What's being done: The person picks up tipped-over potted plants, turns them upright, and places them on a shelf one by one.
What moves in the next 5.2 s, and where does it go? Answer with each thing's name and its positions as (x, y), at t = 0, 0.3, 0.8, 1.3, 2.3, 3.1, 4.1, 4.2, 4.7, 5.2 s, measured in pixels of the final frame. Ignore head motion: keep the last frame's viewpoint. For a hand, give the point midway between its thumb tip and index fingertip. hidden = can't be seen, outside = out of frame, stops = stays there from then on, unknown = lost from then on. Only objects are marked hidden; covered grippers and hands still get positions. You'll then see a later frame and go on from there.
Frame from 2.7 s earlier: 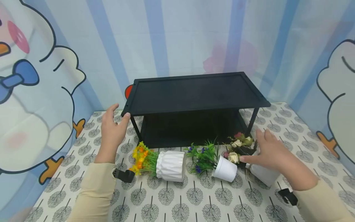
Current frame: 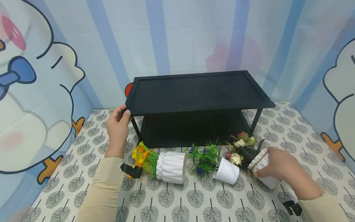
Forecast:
pink and cream roses in white pot: (257, 161) (256, 156) (255, 148) (256, 142) (252, 145) (256, 152) (270, 158) stops
right hand: (256, 158) (256, 154) (253, 148) (255, 142) (251, 148) (253, 154) (259, 163) stops

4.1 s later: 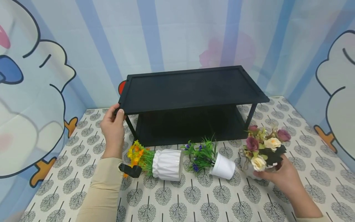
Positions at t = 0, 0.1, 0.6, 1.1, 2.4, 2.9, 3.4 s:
pink and cream roses in white pot: (265, 152) (265, 153) (266, 154) (266, 154) (265, 128) (265, 100) (259, 72)
right hand: (254, 157) (255, 158) (255, 158) (255, 159) (262, 141) (261, 113) (254, 88)

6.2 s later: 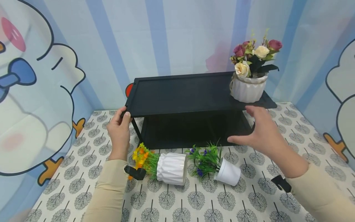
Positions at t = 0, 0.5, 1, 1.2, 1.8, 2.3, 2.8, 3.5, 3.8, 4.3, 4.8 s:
purple flowers in smooth white pot: (218, 168) (218, 168) (217, 168) (218, 168) (218, 167) (218, 168) (218, 168) (219, 159) (220, 156) (219, 154) (218, 153)
right hand: (232, 121) (217, 154) (217, 163) (218, 165) (218, 166) (217, 164) (218, 163) (220, 158) stops

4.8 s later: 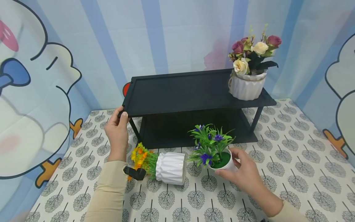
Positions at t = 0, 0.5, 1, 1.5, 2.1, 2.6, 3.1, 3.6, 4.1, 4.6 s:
purple flowers in smooth white pot: (217, 152) (216, 154) (216, 154) (217, 155) (222, 157) (226, 157) (229, 157) (229, 157) stops
right hand: (217, 157) (217, 158) (218, 158) (218, 159) (222, 159) (226, 159) (228, 161) (228, 161) (226, 160) (225, 159)

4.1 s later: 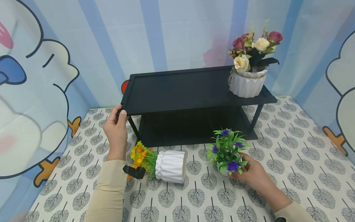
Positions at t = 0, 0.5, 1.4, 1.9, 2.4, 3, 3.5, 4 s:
purple flowers in smooth white pot: (229, 155) (227, 153) (225, 135) (221, 119) (218, 101) (207, 80) (201, 76) (199, 75)
right hand: (226, 158) (225, 157) (224, 142) (219, 130) (215, 111) (206, 93) (203, 90) (200, 90)

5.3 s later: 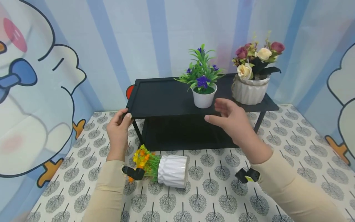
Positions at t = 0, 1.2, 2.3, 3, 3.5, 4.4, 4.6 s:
yellow flowers in ribbed white pot: (161, 169) (161, 169) (160, 170) (160, 170) (161, 169) (163, 163) (163, 161)
right hand: (208, 108) (164, 166) (163, 165) (163, 165) (164, 166) (169, 162) (169, 160)

